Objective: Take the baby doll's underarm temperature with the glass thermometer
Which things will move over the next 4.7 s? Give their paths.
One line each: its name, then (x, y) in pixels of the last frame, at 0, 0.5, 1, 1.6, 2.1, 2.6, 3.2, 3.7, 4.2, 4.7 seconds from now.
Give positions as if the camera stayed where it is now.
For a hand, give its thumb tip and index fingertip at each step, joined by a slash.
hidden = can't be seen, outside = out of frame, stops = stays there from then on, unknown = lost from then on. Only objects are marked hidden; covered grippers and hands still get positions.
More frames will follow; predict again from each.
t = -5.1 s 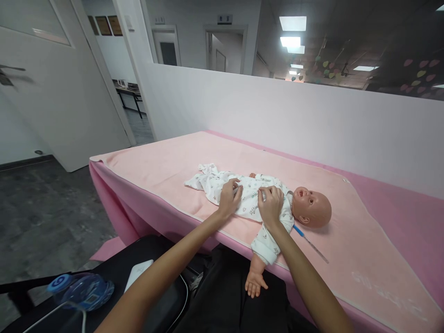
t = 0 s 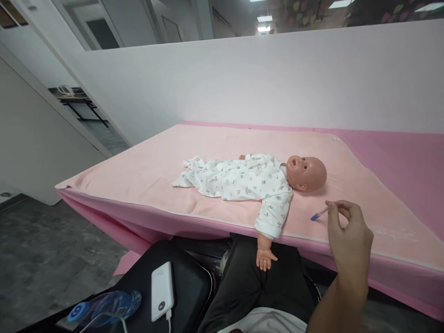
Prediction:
glass thermometer with blue tip: (323, 212) (322, 215) (326, 216) (399, 171) (342, 191) (364, 186) (395, 179) (338, 202) (314, 211) (299, 203)
right hand: (332, 206)/(332, 205) (326, 212)/(323, 213) (322, 212)/(319, 216) (366, 185)/(354, 180) (355, 188)/(343, 189) unknown

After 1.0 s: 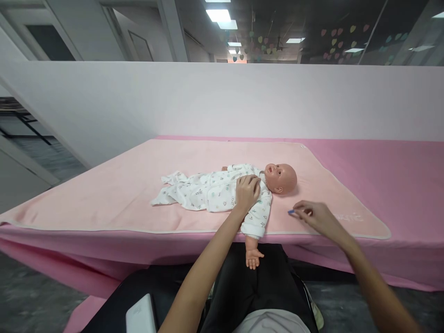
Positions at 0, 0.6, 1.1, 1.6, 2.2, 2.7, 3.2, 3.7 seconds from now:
glass thermometer with blue tip: (298, 213) (334, 171) (304, 189) (317, 184) (334, 176) (304, 199) (290, 211) (279, 206)
right hand: (295, 209)/(294, 213) (317, 183)/(311, 180) (311, 186)/(305, 188) unknown

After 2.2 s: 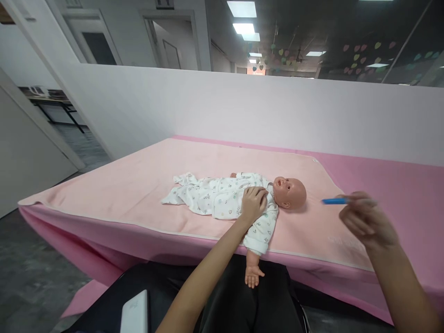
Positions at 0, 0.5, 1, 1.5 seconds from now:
glass thermometer with blue tip: (348, 202) (313, 220) (296, 228) (284, 221)
right hand: (339, 204)/(333, 202) (319, 220)/(315, 218) (295, 229)/(289, 227) (281, 228)/(278, 219)

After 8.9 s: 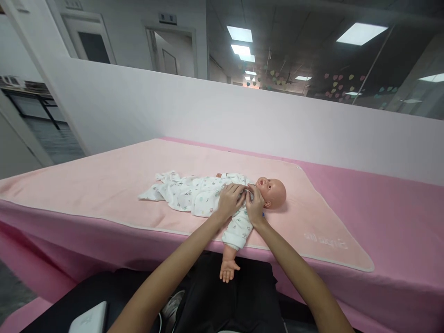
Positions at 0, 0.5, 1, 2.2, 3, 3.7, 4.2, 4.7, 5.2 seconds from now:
left hand: (244, 193)/(246, 191) (244, 191)/(245, 191) (239, 191)/(242, 189) (231, 190)/(232, 189) (232, 193)/(235, 188) (232, 190)/(234, 189) (232, 188)/(235, 187) (232, 188)/(234, 188) (232, 193)/(236, 189)

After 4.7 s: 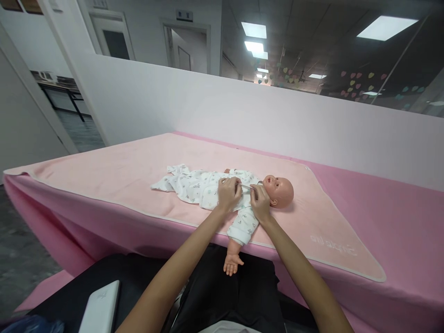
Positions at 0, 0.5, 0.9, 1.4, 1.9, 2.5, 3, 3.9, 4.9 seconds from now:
white patterned baby onesie: (210, 190) (210, 189) (210, 189) (211, 190) (210, 190) (209, 191) (210, 193) (215, 192) (219, 193)
left hand: (238, 184)/(241, 185) (239, 189)/(242, 186) (239, 187)/(242, 185) (239, 188)/(241, 185) (240, 185)/(238, 185) (239, 183)/(239, 182) (234, 180)/(233, 177) (222, 187)/(226, 188) (212, 184)/(216, 181)

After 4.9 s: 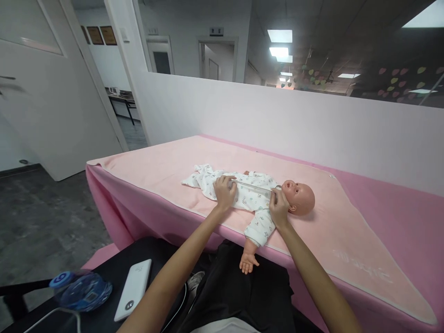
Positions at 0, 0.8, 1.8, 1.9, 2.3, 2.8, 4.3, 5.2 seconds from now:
glass thermometer with blue tip: hidden (290, 229) (279, 182) (273, 182) hidden hidden hidden hidden
left hand: (232, 183)/(236, 181) (263, 187)/(264, 190) (259, 164)/(263, 164) (258, 165)/(262, 165) (261, 172)/(264, 172) (232, 179)/(241, 179) (255, 178)/(249, 177) (256, 177)/(249, 176)
right hand: (274, 194)/(269, 190) (298, 240)/(296, 240) (288, 185)/(287, 188) (283, 182)/(280, 186) (275, 176)/(272, 181) (278, 189)/(272, 192) (312, 187)/(293, 186) (308, 188)/(292, 186)

